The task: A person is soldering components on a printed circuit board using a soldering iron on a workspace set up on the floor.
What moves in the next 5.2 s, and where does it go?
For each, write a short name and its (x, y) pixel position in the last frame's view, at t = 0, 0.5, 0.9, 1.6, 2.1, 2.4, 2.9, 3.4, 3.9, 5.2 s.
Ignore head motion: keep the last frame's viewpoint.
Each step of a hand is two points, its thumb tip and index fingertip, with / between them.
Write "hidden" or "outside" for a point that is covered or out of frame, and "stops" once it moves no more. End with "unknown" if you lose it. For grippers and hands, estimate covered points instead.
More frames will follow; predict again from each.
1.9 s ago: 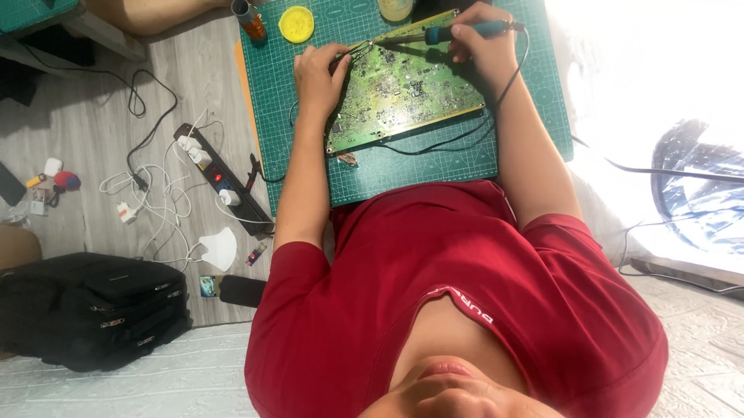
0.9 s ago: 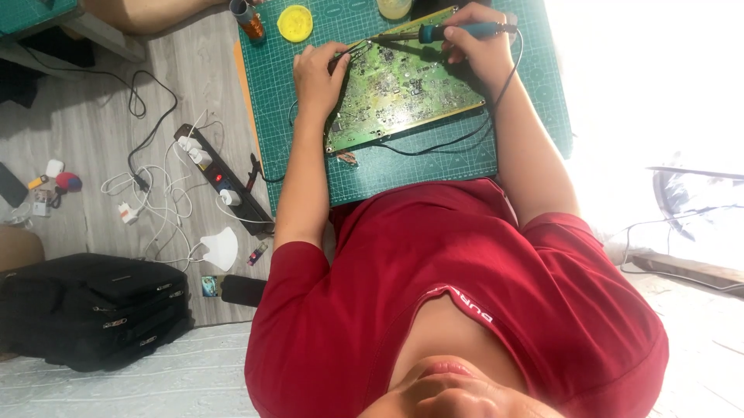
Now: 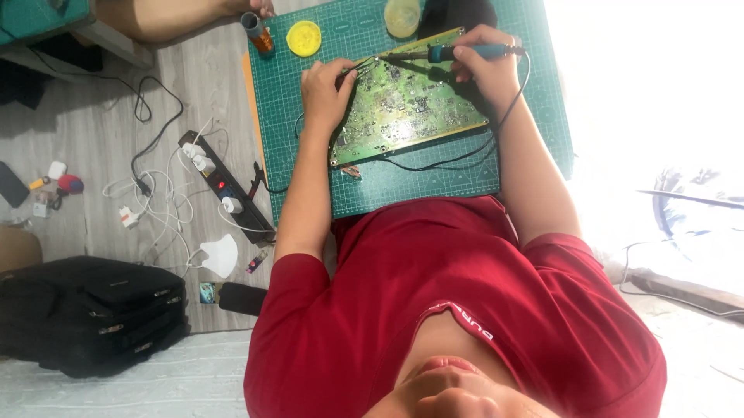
right hand: (456, 51)/(456, 48) (456, 51)/(453, 48) (459, 45)/(458, 45) (454, 49)/(452, 48) (457, 47)/(456, 46) (453, 46)/(452, 45) (466, 39)/(465, 41) stops

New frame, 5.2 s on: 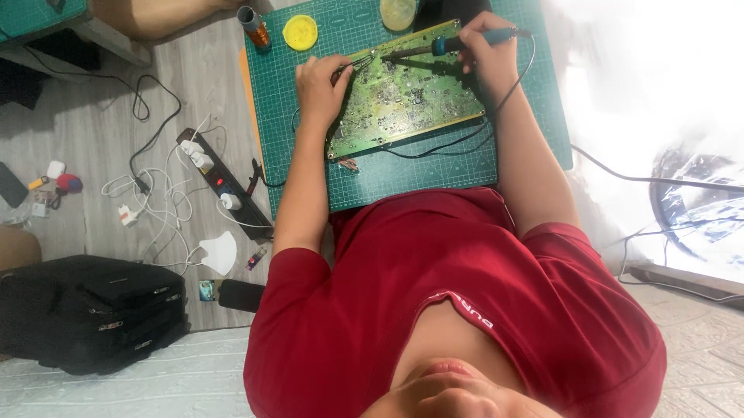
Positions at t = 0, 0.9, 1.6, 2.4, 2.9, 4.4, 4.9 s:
right hand: (464, 34)/(462, 37) (468, 31)/(466, 35) (469, 28)/(467, 32) (469, 31)/(466, 33) (466, 31)/(465, 34) (477, 25)/(473, 30) (484, 23)/(479, 30)

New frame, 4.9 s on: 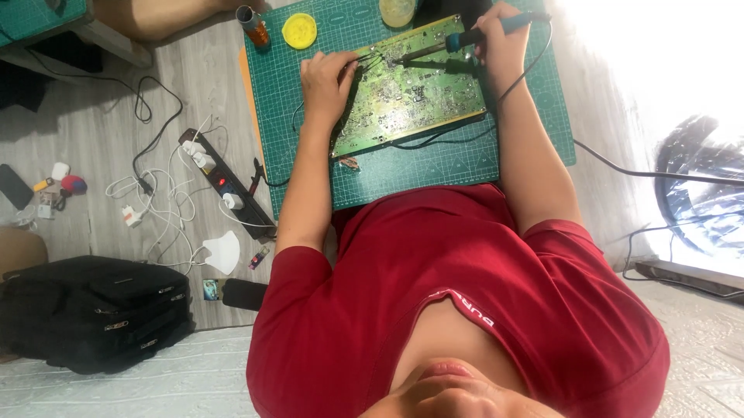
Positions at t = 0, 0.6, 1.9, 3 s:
right hand: (485, 21)/(481, 28) (483, 21)/(479, 28) (477, 27)/(471, 31) (460, 34)/(461, 34)

